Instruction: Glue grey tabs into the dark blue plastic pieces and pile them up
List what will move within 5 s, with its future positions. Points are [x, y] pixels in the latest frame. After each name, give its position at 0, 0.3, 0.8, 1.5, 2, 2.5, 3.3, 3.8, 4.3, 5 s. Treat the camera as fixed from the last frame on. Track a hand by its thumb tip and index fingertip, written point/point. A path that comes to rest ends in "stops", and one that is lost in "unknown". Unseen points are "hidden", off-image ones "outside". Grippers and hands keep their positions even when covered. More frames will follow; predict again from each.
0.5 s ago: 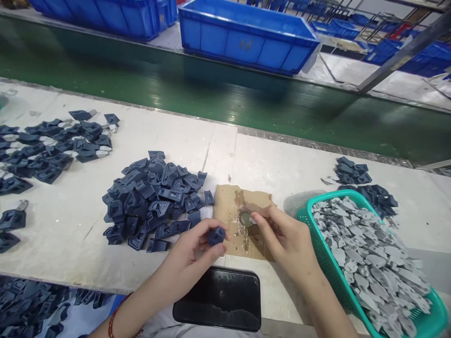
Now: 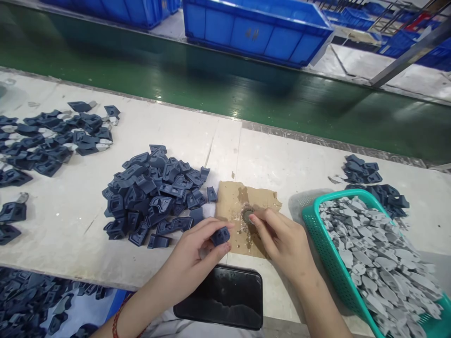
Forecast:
dark blue plastic piece: [220, 236] [222, 238] [232, 240] [231, 240] [230, 239] [228, 238] hidden hidden [27, 201] [27, 201]
grey tab: [250, 218] [252, 218] [267, 221] [245, 234] [240, 234] [240, 236] hidden hidden [48, 192] [48, 192]
dark blue plastic piece: [159, 241] [159, 241] [159, 241] [159, 241] [159, 241] [159, 241] [159, 241] [159, 241] [156, 240] [216, 250]
grey tab: hidden hidden hidden hidden hidden hidden hidden hidden [342, 267] [259, 218]
left hand: [229, 241]/[239, 226] [231, 244]/[241, 226] [240, 245]/[247, 237] [241, 242]/[248, 232] [240, 241]/[242, 246] [237, 241]/[238, 249] unknown
right hand: [254, 217]/[259, 232] [255, 217]/[258, 229] [271, 211]/[273, 227] [246, 227]/[252, 246] [242, 229]/[250, 249] [244, 229]/[247, 249] [339, 269]/[338, 258] unknown

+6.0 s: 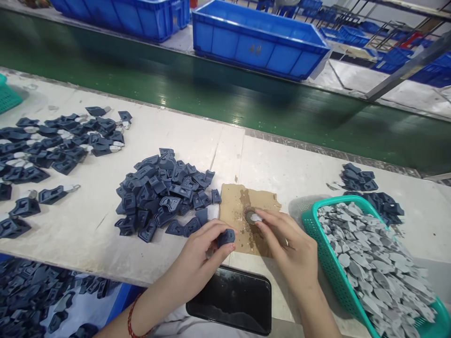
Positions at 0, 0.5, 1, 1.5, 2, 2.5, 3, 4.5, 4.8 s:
dark blue plastic piece: [225, 238] [227, 238] [226, 238] [226, 237] [225, 239] [213, 237] [203, 275] [55, 199] [55, 199]
grey tab: [255, 217] [244, 232] [239, 234] [236, 234] [234, 236] [221, 234] [208, 274] [75, 196] [75, 196]
left hand: [233, 241]/[239, 241] [234, 241]/[240, 241] [235, 240]/[243, 240] [236, 240]/[242, 243] [233, 241]/[233, 251] [223, 237]/[225, 247] [228, 278]/[209, 280] [192, 230]/[198, 225] [195, 239]/[203, 222]
right hand: [260, 224]/[251, 215] [247, 236]/[242, 232] [242, 237]/[237, 236] [242, 236]/[233, 235] [236, 230]/[241, 248] [301, 236]/[290, 236] [342, 247]/[337, 240] [262, 220]/[256, 224] [257, 220]/[251, 224]

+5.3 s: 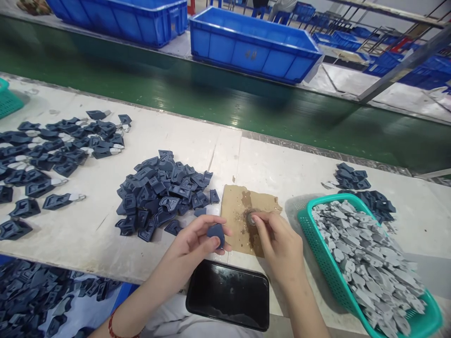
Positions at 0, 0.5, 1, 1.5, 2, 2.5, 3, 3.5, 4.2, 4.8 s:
dark blue plastic piece: [216, 235] [222, 233] [221, 234] [221, 232] [227, 236] [230, 239] [229, 239] [229, 240] [224, 247] [219, 253]
grey tab: [252, 219] [258, 219] [261, 226] [256, 229] [253, 233] [248, 237] [244, 237] [242, 237] [239, 246] [239, 255]
left hand: [223, 235]/[228, 225] [229, 240]/[232, 231] [232, 243]/[228, 229] [230, 242]/[228, 232] [230, 242]/[221, 235] [233, 249]/[219, 244] [232, 248]/[220, 247] [232, 249]/[221, 245] [232, 247]/[237, 247] [227, 258]/[235, 259]
right hand: [256, 218]/[251, 222] [266, 218]/[258, 221] [260, 225]/[258, 222] [258, 224]/[257, 228] [255, 232]/[251, 227] [250, 237]/[247, 232] [246, 237]/[241, 235] [242, 240]/[237, 238] [240, 247]/[242, 263] [274, 251]/[265, 258]

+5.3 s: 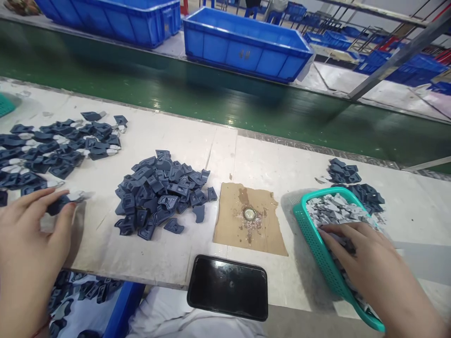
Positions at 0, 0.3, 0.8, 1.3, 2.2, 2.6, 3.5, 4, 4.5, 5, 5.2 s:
dark blue plastic piece: [58, 204] [77, 206] stops
grey tab: [75, 195] [90, 195] stops
dark blue plastic piece: [125, 226] [125, 226] [126, 229] [106, 229] [218, 233] [218, 233] [218, 239] [218, 238] [216, 238] [217, 233] [216, 234]
grey tab: hidden hidden [326, 237] [302, 232] [254, 215] [251, 215] [252, 222] [230, 232] [226, 233] [228, 230] [228, 230]
left hand: [76, 208]/[87, 196] [82, 210]/[78, 191] [131, 234]/[133, 223] [100, 236]/[99, 221] [223, 238]/[228, 230] [223, 237]/[227, 230] [232, 245]/[223, 239] [232, 241]/[222, 242] [231, 241]/[223, 242] [226, 235]/[228, 234] [226, 236]/[227, 238]
right hand: [324, 233]/[319, 234] [324, 235]/[317, 233] [329, 237]/[329, 238] [301, 231]/[301, 222] [258, 215]/[252, 219] [256, 216]/[251, 221] [258, 217]/[253, 225] [235, 226]/[232, 237] [228, 229]/[226, 243] [231, 224]/[236, 242] [229, 225]/[237, 245]

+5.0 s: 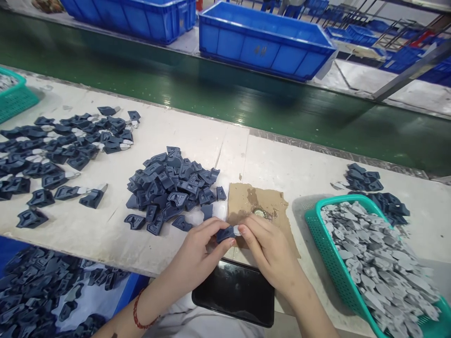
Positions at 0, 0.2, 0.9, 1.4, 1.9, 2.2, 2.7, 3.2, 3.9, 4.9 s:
dark blue plastic piece: [225, 234] [224, 234] [213, 233] [207, 252] [59, 217] [80, 195] [76, 191] stops
grey tab: [237, 231] [237, 232] [225, 232] [215, 257] [73, 212] [89, 186] stops
dark blue plastic piece: [183, 223] [183, 223] [183, 223] [183, 223] [183, 223] [183, 223] [183, 223] [183, 222] [186, 232] [217, 231]
grey tab: hidden hidden hidden [341, 231] [309, 236] [285, 231] [287, 234] [278, 230] [278, 233] [263, 215]
left hand: [235, 236]/[236, 235] [234, 237]/[235, 239] [220, 233]/[225, 236] [224, 255]/[212, 260] [91, 200]/[93, 198] [102, 192]/[91, 181] [129, 226]/[136, 227] [177, 237]/[190, 227] [185, 237]/[192, 235] [222, 238]/[224, 226]
right hand: [241, 226]/[244, 244] [238, 227]/[245, 248] [321, 227]/[314, 219] [339, 232]/[343, 235] [310, 243]/[312, 243] [287, 235]/[286, 235] [286, 233]/[280, 229] [279, 232]/[276, 225] [283, 226]/[285, 240] [265, 215]/[267, 226]

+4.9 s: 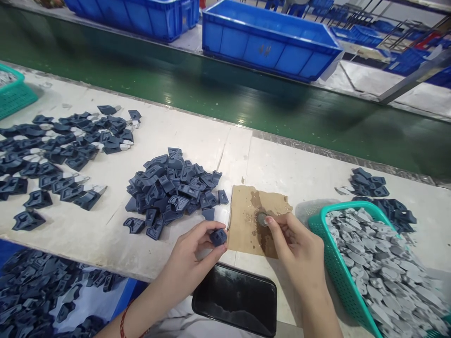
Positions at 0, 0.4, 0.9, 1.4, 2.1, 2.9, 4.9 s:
dark blue plastic piece: [218, 237] [218, 238] [221, 241] [223, 242] [224, 242] [220, 239] [87, 202]
grey tab: [266, 221] [265, 221] [262, 226] [264, 230] [235, 238] [231, 235] [99, 192]
left hand: [223, 244]/[225, 231] [222, 243]/[228, 231] [226, 246]/[230, 239] [228, 247]/[233, 241] [229, 246]/[235, 241] [227, 241]/[232, 239] [134, 240]/[137, 223]
right hand: [268, 221]/[269, 232] [268, 220]/[270, 233] [264, 223]/[270, 239] [269, 223]/[271, 238] [239, 233]/[241, 248] [236, 230]/[241, 252] [330, 246]/[331, 237]

